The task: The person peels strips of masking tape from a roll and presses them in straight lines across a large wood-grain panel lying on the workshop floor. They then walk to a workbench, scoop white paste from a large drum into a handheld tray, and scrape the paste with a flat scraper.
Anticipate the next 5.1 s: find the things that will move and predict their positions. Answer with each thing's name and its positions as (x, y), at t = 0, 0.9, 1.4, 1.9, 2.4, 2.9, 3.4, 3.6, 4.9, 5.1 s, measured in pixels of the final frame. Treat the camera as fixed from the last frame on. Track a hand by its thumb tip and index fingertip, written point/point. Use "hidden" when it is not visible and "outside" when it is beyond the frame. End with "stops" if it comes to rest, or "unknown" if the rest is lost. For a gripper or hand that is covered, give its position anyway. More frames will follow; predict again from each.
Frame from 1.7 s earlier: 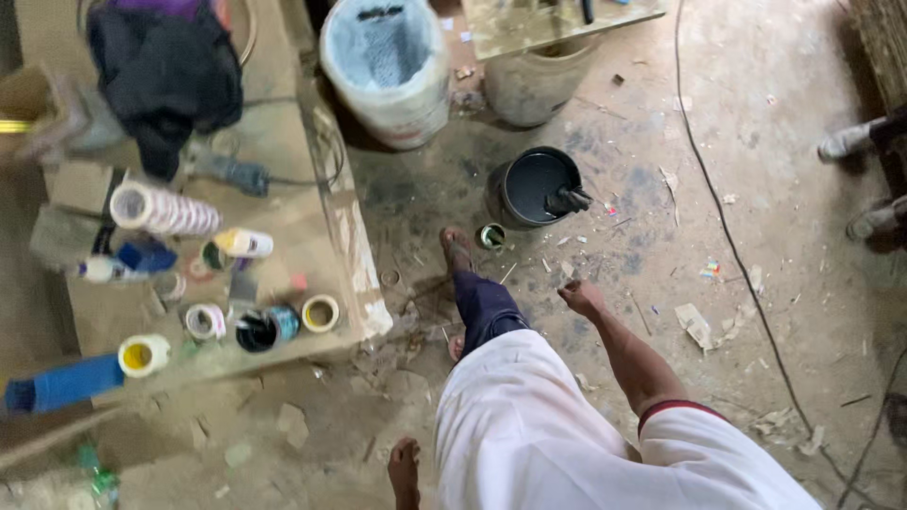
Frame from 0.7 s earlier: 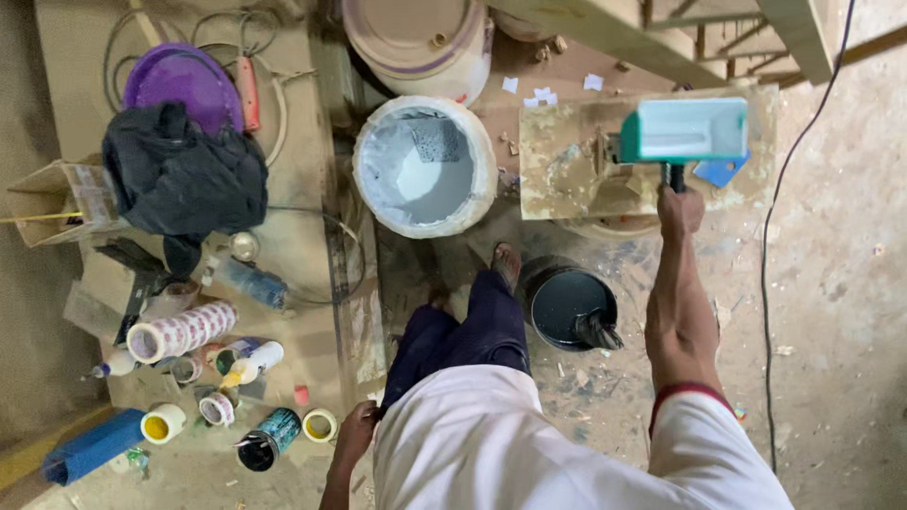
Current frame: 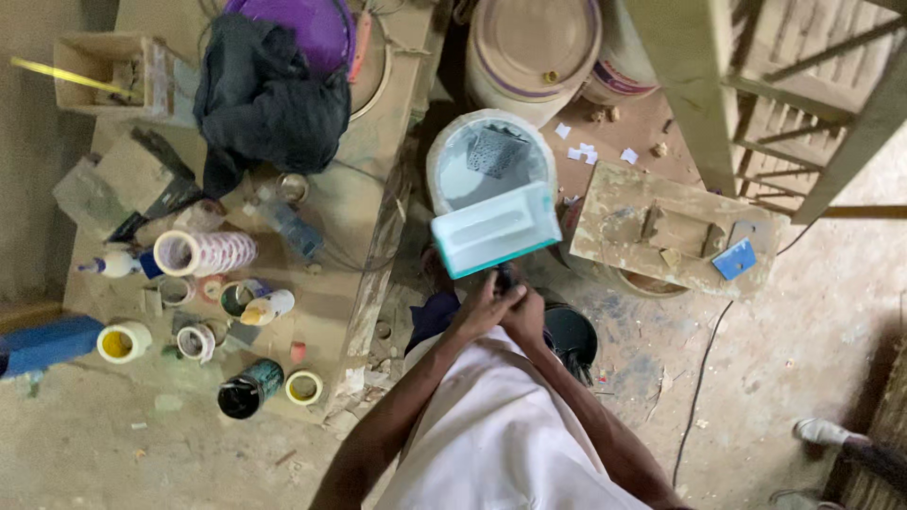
teal glue roller tray with black handle: (496, 231) (426, 319) (442, 319) (448, 321) (451, 320) (458, 319) (470, 337) (480, 334) (482, 327) (487, 325)
flexible paste-coated scoop sheet: (496, 150) (496, 150) (496, 150) (483, 159) (502, 168) (498, 174) (483, 177) (486, 182) hidden hidden
left hand: (520, 283)/(513, 262) (428, 305)/(426, 303) (434, 310)/(430, 305) (438, 310)/(439, 313) (434, 310)/(435, 312) (439, 312)/(440, 312) (451, 326)/(450, 324) (458, 321)/(458, 322) (460, 320)/(453, 311) (466, 318)/(465, 318)
right hand: (489, 289)/(502, 282) (500, 168)/(511, 128) (498, 163)/(505, 148) (499, 153)/(501, 149) (533, 173)/(539, 174) (520, 180)/(528, 182) (481, 172)/(484, 171) (484, 172)/(487, 172) (451, 175)/(452, 171) (465, 196)/(467, 196)

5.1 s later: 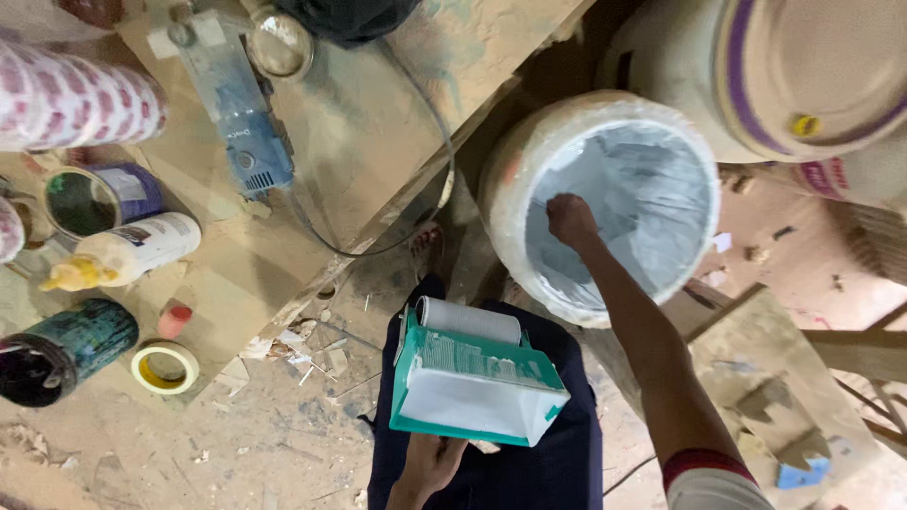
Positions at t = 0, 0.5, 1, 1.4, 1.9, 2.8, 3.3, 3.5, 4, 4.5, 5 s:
teal glue roller tray with black handle: (475, 378) (533, 386) (621, 346) (669, 293) (642, 288) (609, 391) (489, 374) (482, 366) (479, 364) (477, 359) (507, 374)
flexible paste-coated scoop sheet: hidden (659, 272) outside outside outside (655, 260) (592, 182) (567, 184) (555, 192) (569, 218) (594, 263)
left hand: (475, 416)/(472, 408) (523, 432)/(512, 406) (643, 390)/(615, 366) (698, 321)/(660, 318) (685, 338)/(651, 315) (579, 428)/(567, 408) (472, 405)/(470, 393) (461, 399)/(464, 388) (451, 402)/(453, 384) (454, 394)/(457, 383) (490, 403)/(482, 394)
right hand: (546, 205)/(548, 206) (698, 275)/(704, 275) outside outside outside (770, 266)/(784, 275) (637, 222)/(640, 224) (603, 194)/(602, 194) (566, 180)/(567, 180) (535, 203)/(534, 198) (642, 283)/(641, 276)

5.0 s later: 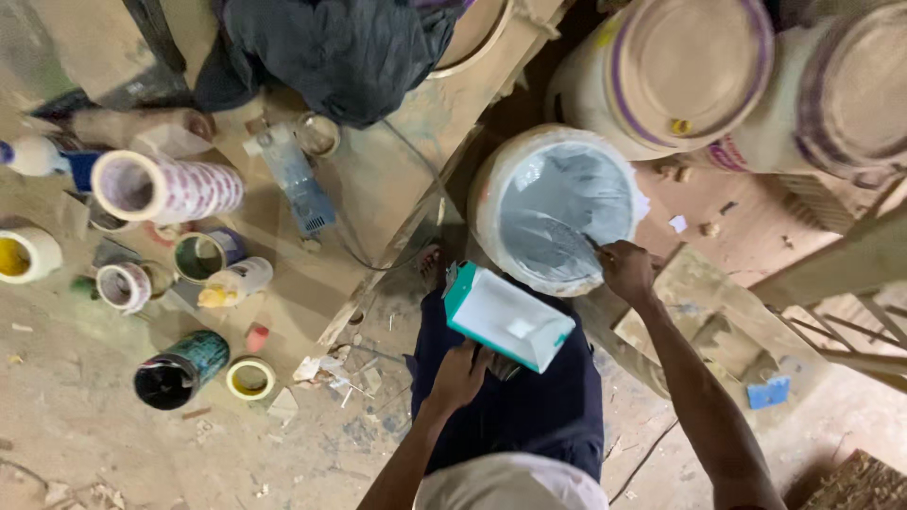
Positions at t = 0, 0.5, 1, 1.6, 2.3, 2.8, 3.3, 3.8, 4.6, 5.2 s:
teal glue roller tray with black handle: (507, 317) (557, 296) (574, 250) (596, 239) (548, 310) (491, 312) (508, 327) (515, 310) (584, 274) (600, 248)
flexible paste-coated scoop sheet: (557, 238) (756, 297) (714, 375) (689, 297) (564, 213) (528, 193) (524, 203) (538, 228) (774, 316) (709, 346)
left hand: (498, 337)/(493, 336) (569, 310)/(558, 304) (597, 265)/(579, 271) (623, 276)/(607, 261) (536, 334)/(530, 334) (481, 337)/(481, 330) (493, 354)/(493, 340) (504, 334)/(502, 335) (590, 294)/(572, 295) (618, 281)/(605, 268)
right hand: (592, 246)/(592, 242) (879, 358)/(894, 357) outside/(794, 494) (746, 388)/(740, 373) (615, 208)/(620, 207) (554, 196)/(555, 196) (526, 197)/(527, 191) (566, 232)/(570, 232) outside (779, 488)/(770, 465)

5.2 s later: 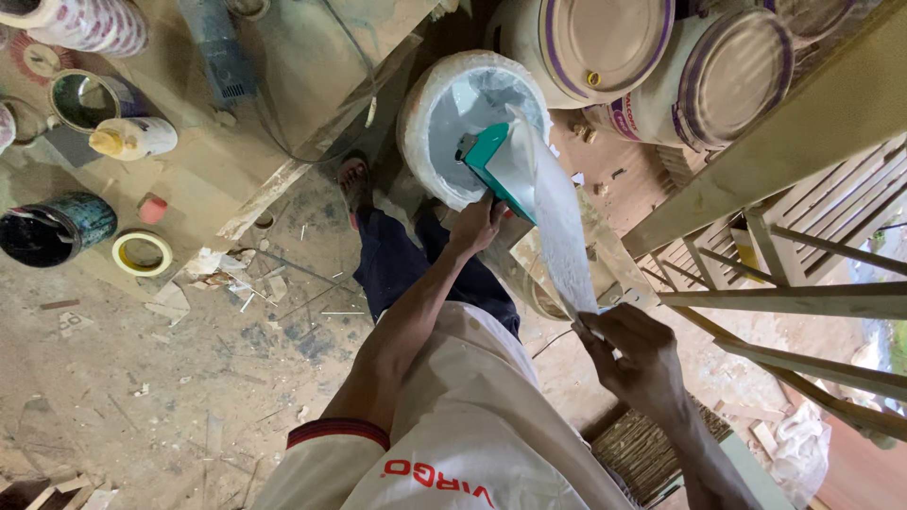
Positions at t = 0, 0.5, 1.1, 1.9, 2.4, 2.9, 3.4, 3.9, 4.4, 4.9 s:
teal glue roller tray with black handle: (502, 167) (505, 192) (441, 237) (450, 270) (484, 261) (515, 302) (536, 353) (560, 373) (559, 365) (571, 328)
flexible paste-coated scoop sheet: (557, 220) (526, 183) (490, 111) (546, 180) hidden hidden hidden hidden hidden hidden
blue flat scraper: (609, 319) (609, 319) (609, 319) (609, 319) (597, 327) (631, 353) (657, 419) (687, 397) (697, 400) (675, 418)
left hand: (511, 196)/(503, 186) (503, 221)/(497, 212) (430, 251)/(422, 257) (428, 306)/(414, 309) (458, 296)/(449, 307) (487, 327)/(480, 331) (516, 363)/(511, 354) (540, 376)/(544, 367) (540, 370)/(538, 363) (547, 350)/(536, 344)
right hand: (586, 332)/(583, 315) (544, 202)/(552, 203) (503, 143)/(504, 142) (536, 335)/(540, 339) (584, 315)/(592, 333) (625, 351)/(617, 349) (644, 409)/(628, 405) (675, 384)/(660, 384) (692, 387)/(673, 376) (663, 411)/(645, 402)

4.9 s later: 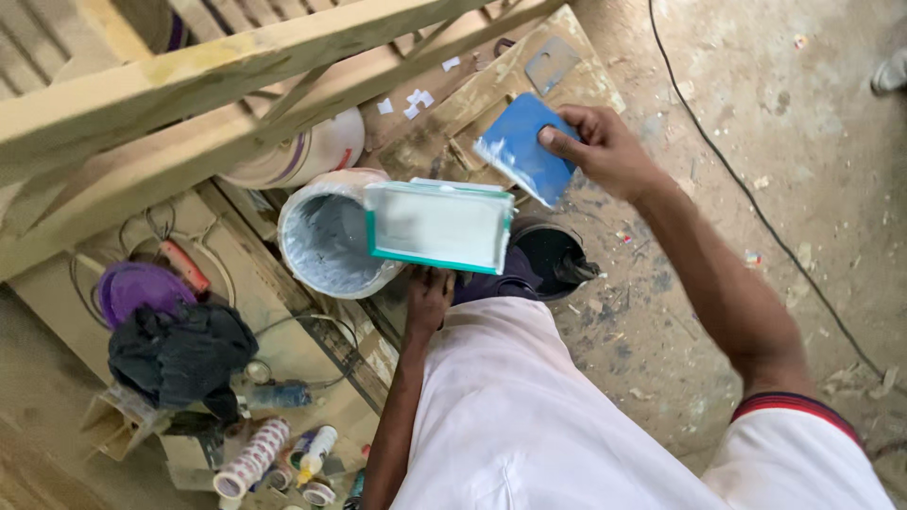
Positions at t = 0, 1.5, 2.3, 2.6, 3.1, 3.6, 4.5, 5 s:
teal glue roller tray with black handle: (439, 225) (409, 207) (419, 179) (428, 154) (451, 132) (496, 112) (482, 109) (480, 110)
blue flat scraper: (529, 149) (531, 219) (507, 216) (568, 127) (564, 102) stops
left hand: (446, 267)/(443, 273) (423, 238)/(432, 255) (434, 227)/(443, 246) (447, 241)/(446, 242) (487, 186)/(491, 191) (530, 143)/(528, 142) (516, 135)/(515, 132) (513, 128)/(513, 125)
right hand: (544, 141)/(542, 153) (521, 241)/(538, 232) (519, 226)/(522, 216) (572, 120)/(578, 125) (541, 198)/(511, 211) (700, 255)/(659, 261) (680, 249)/(652, 264) (674, 241)/(648, 258)

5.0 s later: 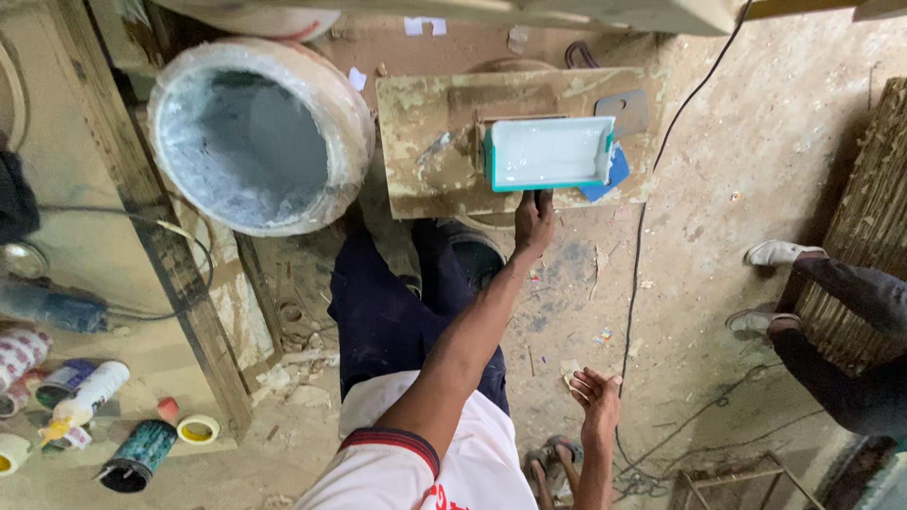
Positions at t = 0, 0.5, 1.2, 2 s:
teal glue roller tray with black handle: (550, 153) (559, 172) (550, 199) (528, 231)
left hand: (551, 177)/(546, 167) (537, 186)/(531, 193) (488, 178)/(480, 173) (287, 272)/(292, 263)
right hand: (623, 366)/(585, 358) (567, 339)/(532, 327) (491, 383)/(469, 364) (509, 310)/(419, 274)

